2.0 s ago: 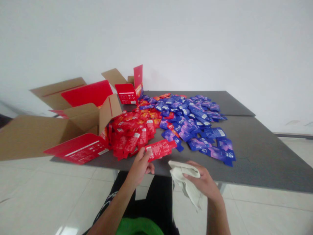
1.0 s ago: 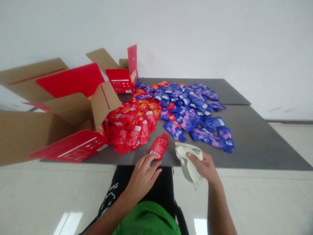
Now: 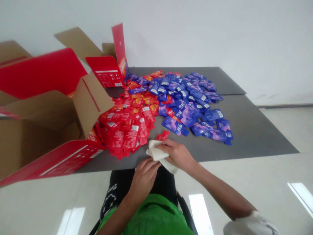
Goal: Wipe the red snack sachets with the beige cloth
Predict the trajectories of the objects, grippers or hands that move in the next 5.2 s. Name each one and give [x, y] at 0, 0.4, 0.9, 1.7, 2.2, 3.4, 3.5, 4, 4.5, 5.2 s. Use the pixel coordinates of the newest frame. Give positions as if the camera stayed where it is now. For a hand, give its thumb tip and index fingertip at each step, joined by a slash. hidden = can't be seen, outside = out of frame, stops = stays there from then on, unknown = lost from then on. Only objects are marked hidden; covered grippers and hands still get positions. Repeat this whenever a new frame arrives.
beige cloth: [160, 155] [158, 159] [157, 158] [166, 138] [164, 139] [160, 150] [162, 140] [164, 141] stops
red snack sachet: [159, 142] [160, 143] [160, 143] [158, 148] stops
right hand: [162, 153]/[155, 147] [162, 156]/[155, 148] [161, 156]/[154, 148] [168, 138]/[161, 130] [167, 140]/[160, 131] [163, 150]/[156, 143] [165, 139]/[159, 132] stops

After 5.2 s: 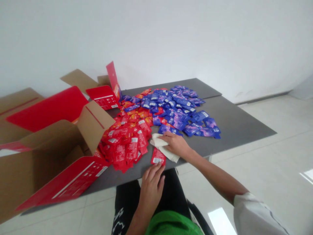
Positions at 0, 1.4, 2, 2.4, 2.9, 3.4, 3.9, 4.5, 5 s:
beige cloth: [163, 145] [162, 150] [161, 145] [158, 162] [174, 145] [186, 153] [186, 152] [186, 149] [159, 160]
red snack sachet: [159, 154] [158, 156] [159, 155] [160, 149] [159, 153] [163, 151] [168, 146] [162, 151] [161, 149]
left hand: [162, 176]/[166, 166] [162, 176]/[165, 166] [162, 176]/[165, 165] [162, 176]/[165, 171] [167, 169]/[165, 161] [166, 148]/[159, 135] [169, 146]/[171, 146] [174, 175]/[175, 163] [164, 174]/[169, 168]
right hand: [164, 145]/[157, 139] [163, 149]/[157, 143] [163, 144]/[158, 138] [160, 161]/[152, 155] [175, 142]/[171, 137] [186, 147]/[184, 146] [187, 148]/[185, 147] [186, 145]/[184, 143] [163, 157]/[154, 154]

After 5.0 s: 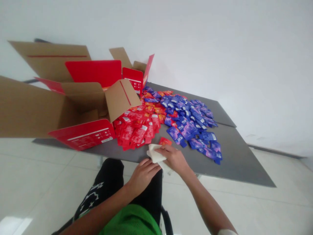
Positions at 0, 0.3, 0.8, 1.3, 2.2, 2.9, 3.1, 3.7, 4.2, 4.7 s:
beige cloth: [158, 155] [166, 143] [166, 144] [166, 145] [166, 140] [159, 154] [163, 148] [163, 149] [160, 152] [167, 141]
red snack sachet: [164, 146] [161, 151] [161, 151] [160, 152] [162, 150] [163, 146] [160, 151] [160, 152] [163, 146] [163, 149]
right hand: [163, 155]/[156, 148] [169, 142]/[163, 135] [171, 145]/[164, 136] [169, 145]/[163, 137] [169, 141]/[163, 133] [164, 154]/[157, 147] [164, 148]/[159, 142] [163, 149]/[158, 143] [163, 154]/[158, 146] [170, 140]/[165, 133]

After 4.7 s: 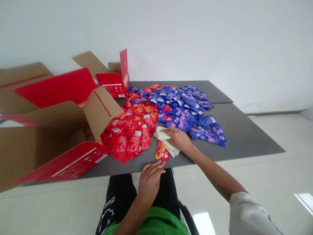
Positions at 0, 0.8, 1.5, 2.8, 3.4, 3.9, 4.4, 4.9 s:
beige cloth: [165, 139] [188, 147] [188, 150] [188, 153] stops
red snack sachet: [163, 150] [161, 147] [142, 124] [113, 125] hidden hidden hidden hidden
left hand: [160, 171]/[166, 173] [166, 148]/[167, 149] [149, 127]/[154, 118] [123, 127]/[127, 121] [158, 123]/[158, 123] [156, 112]/[153, 108] unknown
right hand: [168, 137]/[161, 132] [189, 143]/[189, 138] [189, 145]/[186, 140] [188, 146]/[185, 142] [187, 150]/[183, 147] [188, 150]/[183, 150] stops

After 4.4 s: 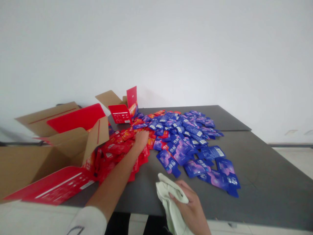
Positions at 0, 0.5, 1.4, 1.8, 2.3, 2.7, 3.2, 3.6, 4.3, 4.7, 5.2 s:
beige cloth: [172, 201] [172, 201] [177, 210] [175, 203] [152, 185] [157, 173] [156, 176] [155, 174] [145, 197] [145, 195] [146, 192]
red snack sachet: hidden [150, 132] [151, 184] [147, 187] [146, 189] [149, 185] [148, 188] [149, 187] [150, 183] stops
right hand: [170, 194]/[166, 192] [171, 191]/[169, 193] [173, 198]/[173, 191] [173, 191]/[174, 187] [154, 186]/[151, 177] [161, 176]/[154, 165] [159, 177]/[153, 167] [158, 179]/[152, 168] [149, 197]/[142, 186] [151, 193]/[144, 181] [152, 192]/[145, 180]

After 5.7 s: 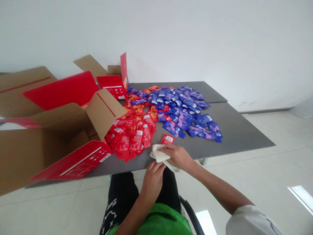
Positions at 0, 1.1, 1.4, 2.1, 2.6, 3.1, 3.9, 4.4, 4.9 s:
beige cloth: [162, 155] [164, 148] [164, 147] [161, 156] [165, 147] [172, 137] [194, 145] stops
red snack sachet: [166, 145] [163, 147] [163, 148] [165, 144] [163, 148] [165, 146] [167, 140] [136, 122] [125, 119]
left hand: [161, 169]/[169, 162] [162, 168]/[169, 162] [162, 168]/[168, 163] [162, 168]/[168, 164] [162, 168]/[168, 163] [165, 165]/[168, 161] [170, 148]/[166, 139] [142, 121]/[141, 123] [119, 115]/[122, 114]
right hand: [166, 152]/[159, 146] [167, 149]/[161, 143] [167, 147]/[161, 140] [165, 154]/[159, 149] [168, 147]/[161, 140] [175, 136]/[169, 130] [194, 142]/[196, 138] [194, 143]/[195, 139] [193, 143]/[193, 139]

